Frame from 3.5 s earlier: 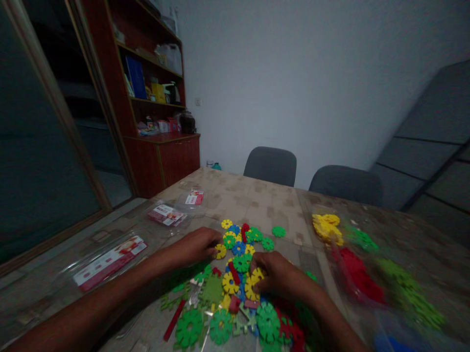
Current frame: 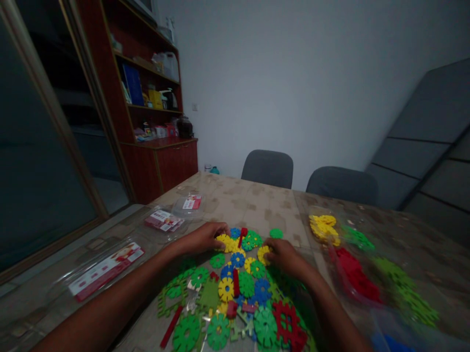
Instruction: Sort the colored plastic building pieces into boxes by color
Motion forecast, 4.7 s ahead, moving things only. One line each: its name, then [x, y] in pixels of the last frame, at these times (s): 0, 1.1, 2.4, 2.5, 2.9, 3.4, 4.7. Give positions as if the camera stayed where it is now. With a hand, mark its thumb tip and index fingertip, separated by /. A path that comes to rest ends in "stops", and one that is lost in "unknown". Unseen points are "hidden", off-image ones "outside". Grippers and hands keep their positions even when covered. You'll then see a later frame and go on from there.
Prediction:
bunch of yellow gear pieces: [264, 254] [249, 262] [249, 266] [248, 265] [250, 259] [324, 213] [323, 223]
bunch of yellow gear pieces: [225, 242] [233, 245] [241, 261] [241, 262] [246, 256] [322, 212] hidden
left hand: [222, 248]/[226, 240] [232, 252]/[232, 248] [236, 272]/[236, 259] [235, 272]/[237, 258] [239, 263]/[239, 244] [231, 247]/[232, 243] [230, 251]/[239, 239]
right hand: [268, 257]/[260, 254] [253, 268]/[245, 263] [247, 278]/[241, 266] [246, 278]/[241, 265] [247, 266]/[248, 262] [315, 208]/[317, 205] [264, 230]/[266, 227]

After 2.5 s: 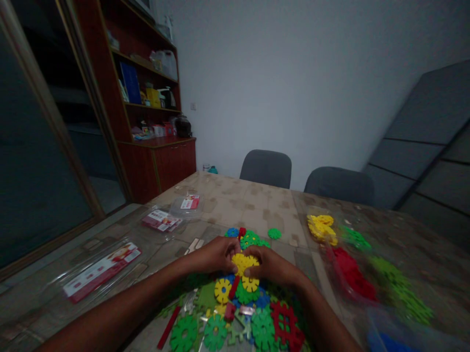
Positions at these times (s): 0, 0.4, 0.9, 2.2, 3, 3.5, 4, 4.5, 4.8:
bunch of yellow gear pieces: [247, 265] [249, 259] [322, 213] [322, 223] stops
bunch of yellow gear pieces: [239, 262] [244, 256] [320, 212] hidden hidden hidden hidden hidden hidden
red square lattice piece: [283, 321] [283, 321] [283, 321] [283, 321] [283, 321] [283, 320] [285, 320] [286, 335] [286, 335]
left hand: [234, 272]/[235, 258] [237, 263]/[237, 244] [229, 247]/[231, 243] [228, 251]/[237, 239] [227, 266]/[232, 257] [247, 295]/[250, 286] [244, 296]/[250, 289] [252, 284]/[250, 290] [249, 273]/[242, 276]
right hand: [245, 278]/[239, 265] [245, 266]/[247, 262] [313, 208]/[315, 205] [263, 230]/[264, 227] [256, 258]/[251, 252] [266, 341]/[255, 309] [281, 284]/[273, 290] [290, 276]/[293, 284] [286, 270]/[288, 282]

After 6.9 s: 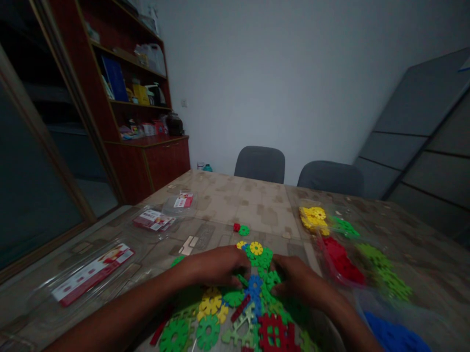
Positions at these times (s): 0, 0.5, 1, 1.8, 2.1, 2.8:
left hand: [238, 294]/[246, 285] [219, 314]/[239, 291] [232, 280]/[236, 284] [250, 261]/[253, 254] [246, 263]/[262, 248] [232, 286]/[237, 275]
right hand: [279, 296]/[270, 276] [277, 293]/[268, 280] [275, 282]/[265, 274] [255, 276]/[251, 274] [255, 275]/[249, 271] [258, 277]/[252, 275]

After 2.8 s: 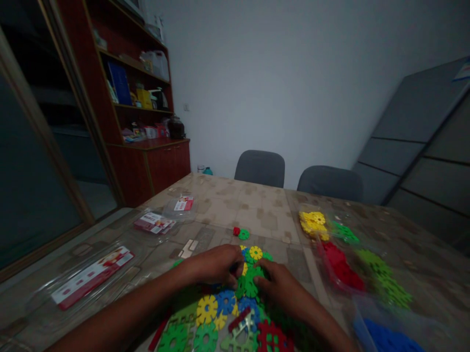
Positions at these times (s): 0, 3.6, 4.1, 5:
olive green square pieces: hidden [197, 305] [188, 301] [187, 306]
olive green lattice piece: hidden [321, 348] [300, 334] [265, 311]
red square lattice piece: [271, 339] hidden [255, 336] [255, 336]
left hand: [232, 291]/[237, 280] [183, 321]/[220, 286] [171, 319]/[208, 282] [165, 320]/[212, 287]

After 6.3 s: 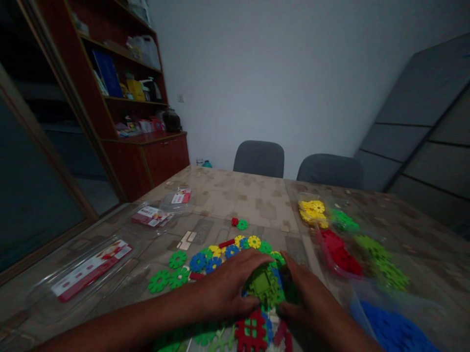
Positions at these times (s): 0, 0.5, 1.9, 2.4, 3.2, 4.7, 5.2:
olive green square pieces: [263, 286] [261, 288] [392, 263] [387, 261] [390, 266] stops
olive green lattice piece: [272, 288] [262, 289] [398, 266] [402, 263] [401, 265] [421, 261] [403, 266]
left hand: [253, 306]/[276, 263] [233, 268]/[247, 249] [232, 263]/[242, 253] stops
right hand: [289, 309]/[269, 253] [270, 310]/[257, 271] [394, 270]/[383, 253] [399, 269]/[391, 255] [404, 268]/[390, 258] [427, 256]/[411, 249] [401, 263]/[389, 260]

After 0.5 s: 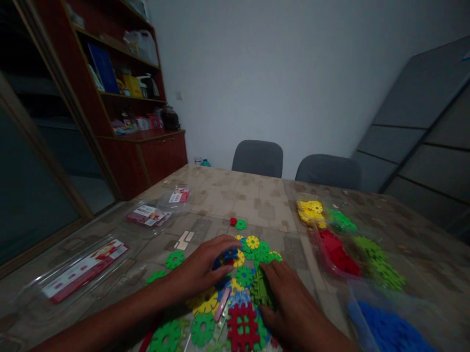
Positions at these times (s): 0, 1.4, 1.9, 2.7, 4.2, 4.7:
olive green square pieces: [260, 288] [389, 263] [384, 261] [387, 266] stops
olive green lattice piece: [261, 289] [394, 265] [399, 262] [398, 265] [418, 260] [400, 266]
left hand: [231, 269]/[245, 249] [230, 263]/[241, 253] [229, 264]/[241, 255] stops
right hand: [269, 310]/[255, 271] [390, 270]/[380, 253] [395, 269]/[387, 254] [400, 268]/[387, 257] [423, 256]/[407, 249] [397, 262]/[386, 260]

